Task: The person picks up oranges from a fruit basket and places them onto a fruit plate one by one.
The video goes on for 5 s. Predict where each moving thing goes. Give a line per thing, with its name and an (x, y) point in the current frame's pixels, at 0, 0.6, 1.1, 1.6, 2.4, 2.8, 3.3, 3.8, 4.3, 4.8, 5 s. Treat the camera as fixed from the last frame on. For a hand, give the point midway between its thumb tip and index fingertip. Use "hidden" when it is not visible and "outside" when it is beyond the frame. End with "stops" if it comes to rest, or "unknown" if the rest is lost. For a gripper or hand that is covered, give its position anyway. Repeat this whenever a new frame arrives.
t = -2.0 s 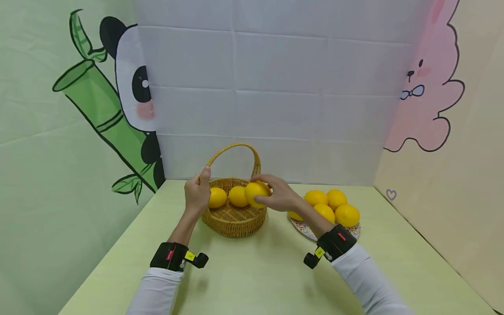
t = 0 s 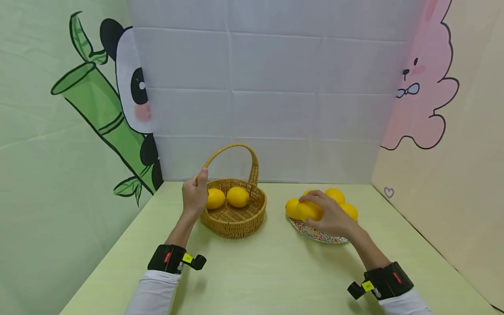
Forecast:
right hand: (296, 211) (294, 220) (293, 222) (292, 223) (293, 223) (292, 222) (290, 211) (276, 203) (251, 196) (233, 193) (227, 194)

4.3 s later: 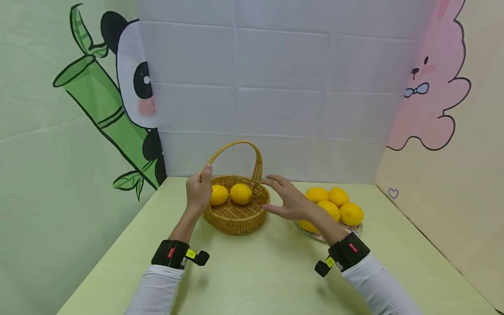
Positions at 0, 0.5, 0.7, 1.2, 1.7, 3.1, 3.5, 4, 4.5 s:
right hand: (255, 194) (236, 191) (231, 192) (221, 193) (218, 196) (226, 195) (223, 198) (224, 194) (234, 191)

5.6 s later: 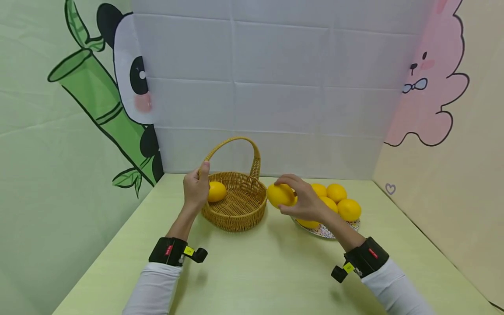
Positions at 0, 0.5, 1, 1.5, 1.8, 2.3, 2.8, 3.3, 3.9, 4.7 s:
yellow-orange citrus fruit: (281, 195) (302, 198) (325, 197) (333, 206) (341, 211) (345, 218) stops
right hand: (270, 196) (292, 198) (312, 196) (322, 205) (329, 211) (332, 217) (332, 220) (330, 220) (329, 211) (318, 199)

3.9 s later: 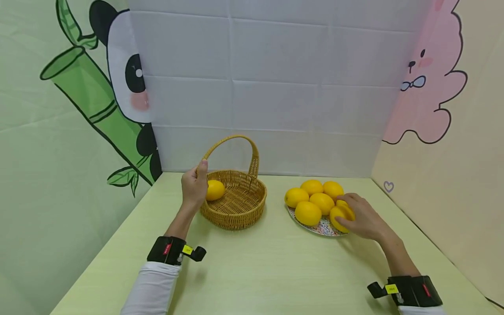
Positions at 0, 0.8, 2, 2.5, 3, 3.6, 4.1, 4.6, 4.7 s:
right hand: (328, 209) (316, 197) (257, 192) (235, 189) (218, 187) (206, 188) (203, 189) (202, 194) (202, 194)

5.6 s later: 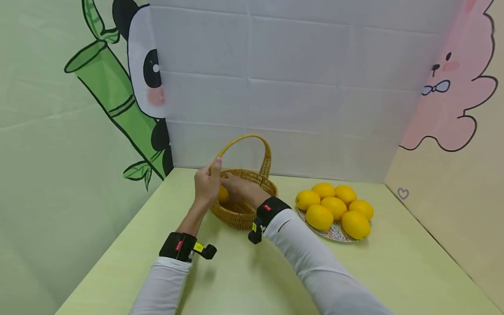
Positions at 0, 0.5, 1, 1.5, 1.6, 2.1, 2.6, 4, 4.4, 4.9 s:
yellow-orange citrus fruit: (223, 193) (224, 194) (236, 186) (257, 184) (261, 185) (285, 192) (314, 203) (335, 228) stops
right hand: (216, 193) (214, 193) (227, 187) (246, 184) (250, 186) (275, 194) (304, 206) (325, 233) (322, 234) (321, 231)

